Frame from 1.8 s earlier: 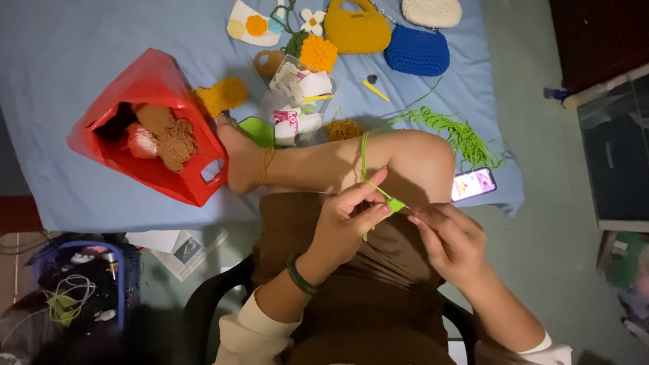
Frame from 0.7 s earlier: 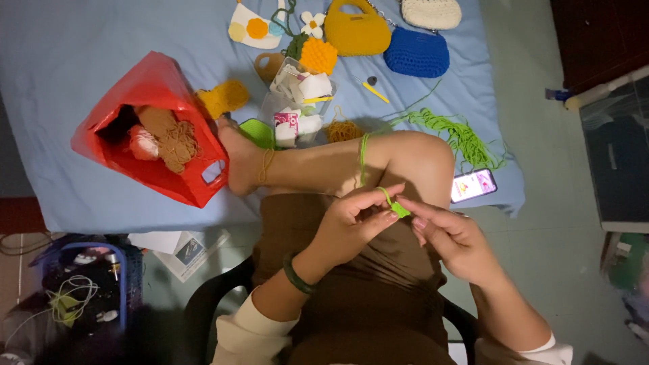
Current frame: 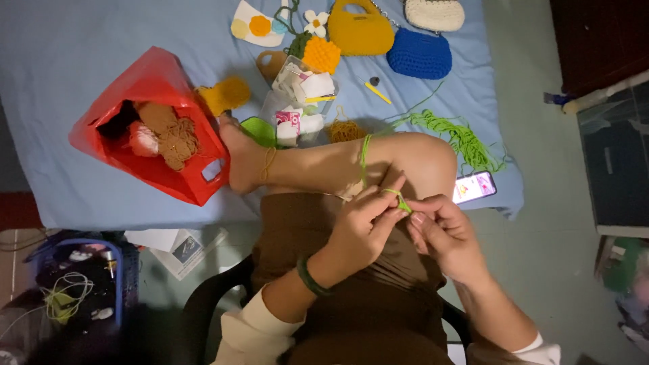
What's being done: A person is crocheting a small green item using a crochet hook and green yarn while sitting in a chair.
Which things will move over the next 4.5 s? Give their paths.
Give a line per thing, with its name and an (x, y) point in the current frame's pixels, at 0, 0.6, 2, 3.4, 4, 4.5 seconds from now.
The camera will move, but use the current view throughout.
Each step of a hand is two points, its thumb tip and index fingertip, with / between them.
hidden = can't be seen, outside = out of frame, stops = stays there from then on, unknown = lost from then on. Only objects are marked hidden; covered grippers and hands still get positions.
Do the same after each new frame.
small green crochet piece with its yarn: (404, 206) (402, 208) (396, 206) (387, 208) stops
left hand: (405, 211)/(406, 195) (406, 209)/(409, 189) (395, 209)/(392, 208) (384, 205)/(385, 187) (387, 209)/(388, 198) (388, 210)/(389, 202)
right hand: (417, 216)/(406, 203) (413, 218)/(408, 206) (408, 219)/(405, 208) (408, 226)/(400, 210) stops

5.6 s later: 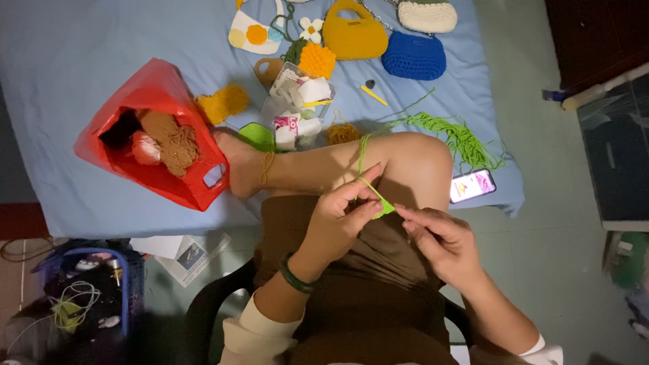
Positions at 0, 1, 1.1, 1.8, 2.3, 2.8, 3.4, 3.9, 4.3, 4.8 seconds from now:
yellow-handled crochet hook: hidden (408, 217) (408, 218) (407, 221) (409, 224) (409, 223) (421, 224) (421, 229) stops
left hand: (381, 205)/(379, 169) (391, 213)/(395, 186) (389, 211)/(395, 184) (392, 220)/(396, 187) (391, 223)/(395, 184) (388, 223)/(393, 181) (386, 222)/(392, 180) (381, 220)/(403, 188) (379, 224)/(406, 194) (382, 223)/(400, 189)
right hand: (406, 224)/(398, 208) (415, 224)/(403, 208) (415, 224)/(403, 204) (413, 226)/(399, 208) (414, 229)/(399, 210) (410, 226)/(403, 208) (416, 225)/(411, 217) (419, 229)/(411, 223) (419, 235)/(409, 226) (421, 233)/(415, 225)

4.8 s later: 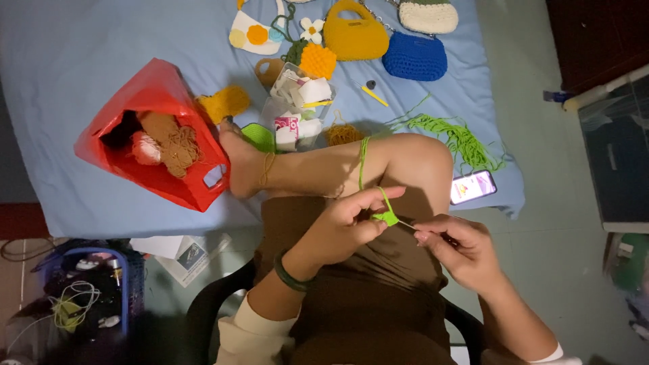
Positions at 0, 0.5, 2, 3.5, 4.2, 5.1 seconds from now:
small green crochet piece with its yarn: (387, 218) (391, 221) (396, 208) (403, 221) (403, 212) (389, 220)
yellow-handled crochet hook: (416, 230) (416, 232) (420, 242) hidden (435, 211) (416, 222)
left hand: (382, 226)/(399, 192) (385, 228)/(406, 199) (397, 212)/(411, 206) (404, 229)/(399, 232) (396, 218)/(397, 220) (373, 193)/(391, 191)
right hand: (421, 235)/(414, 228) (428, 239)/(415, 224) (416, 225)/(404, 202) (416, 201)/(428, 221) (412, 217)/(405, 205) (400, 206)/(396, 210)

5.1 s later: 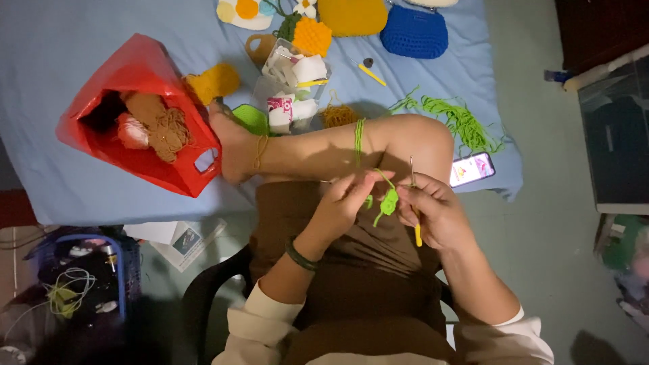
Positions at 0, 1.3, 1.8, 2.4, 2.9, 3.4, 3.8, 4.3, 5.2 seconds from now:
small green crochet piece with its yarn: (388, 203) (384, 201) (387, 199) (389, 198) (388, 197) (395, 214) (387, 211) (387, 195) (390, 202)
yellow-handled crochet hook: (416, 205) (410, 188) (417, 195) (416, 187) (417, 183) (397, 208) (398, 212) (400, 203) (403, 211)
left hand: (373, 175)/(391, 173) (379, 211)/(386, 181) (386, 206)/(388, 183) (381, 204)/(383, 177) (382, 203)/(382, 173) (342, 167)/(355, 153) (360, 180)/(349, 195) (394, 212)/(388, 171) (390, 215)/(391, 179)
right hand: (400, 188)/(396, 192) (404, 199)/(396, 194) (395, 205)/(393, 196) (402, 196)/(398, 194) (405, 190)/(400, 170) (397, 220)/(399, 215) (387, 216)/(390, 218) (386, 207)/(391, 205) (402, 194)/(397, 197)

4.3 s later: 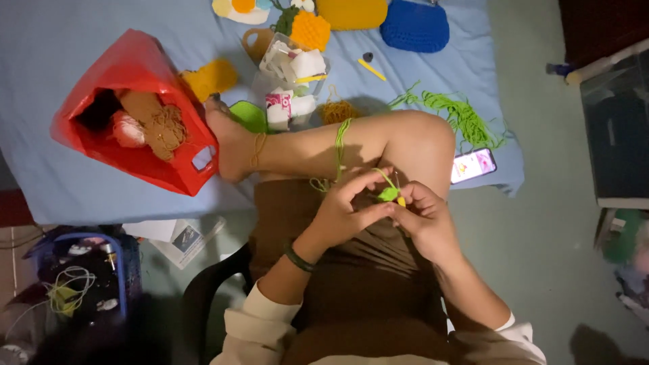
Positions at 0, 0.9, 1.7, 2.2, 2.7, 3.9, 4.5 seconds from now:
small green crochet piece with its yarn: (388, 194) (392, 201) (385, 201) (380, 202) (390, 193) (373, 188) (374, 188)
left hand: (395, 211)/(390, 170) (391, 213)/(392, 177) (389, 211)/(386, 171) (384, 209)/(386, 171) (385, 198)/(383, 160) (369, 195)/(370, 155) (368, 193)/(367, 154)
right hand: (387, 205)/(393, 203) (404, 192)/(398, 195) (399, 209)/(392, 191) (400, 210)/(390, 194) (408, 203)/(402, 183) (405, 205)/(390, 188) (401, 206)/(390, 190)

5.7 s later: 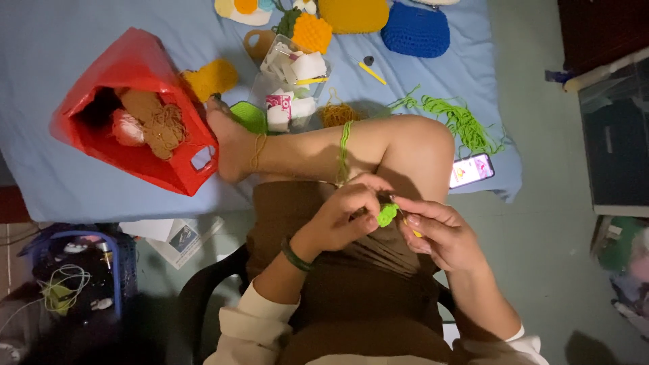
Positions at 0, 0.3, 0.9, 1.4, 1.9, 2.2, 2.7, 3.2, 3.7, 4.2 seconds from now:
small green crochet piece with its yarn: (387, 214) (386, 209) (391, 200) (388, 198) (385, 196) (382, 196) (383, 195) (388, 205) stops
yellow-handled crochet hook: (410, 223) (409, 222) (407, 218) (407, 216) (401, 203) (399, 202) (402, 201) (407, 210) hidden hidden
left hand: (378, 220)/(373, 222) (394, 225)/(395, 183) (389, 199)/(400, 181) (394, 204)/(395, 179) (391, 202)/(387, 166) (388, 203)/(383, 170) (387, 199)/(381, 165) (387, 210)/(383, 172) (387, 214)/(389, 174) (386, 207)/(392, 179)
right hand: (411, 222)/(399, 198) (411, 221)/(398, 196) (411, 217)/(405, 194) (409, 215)/(404, 190) (408, 209)/(403, 189) (413, 208)/(401, 190) (413, 210)/(402, 192) (414, 218)/(405, 203) (433, 221)/(403, 209) (432, 220)/(404, 205)

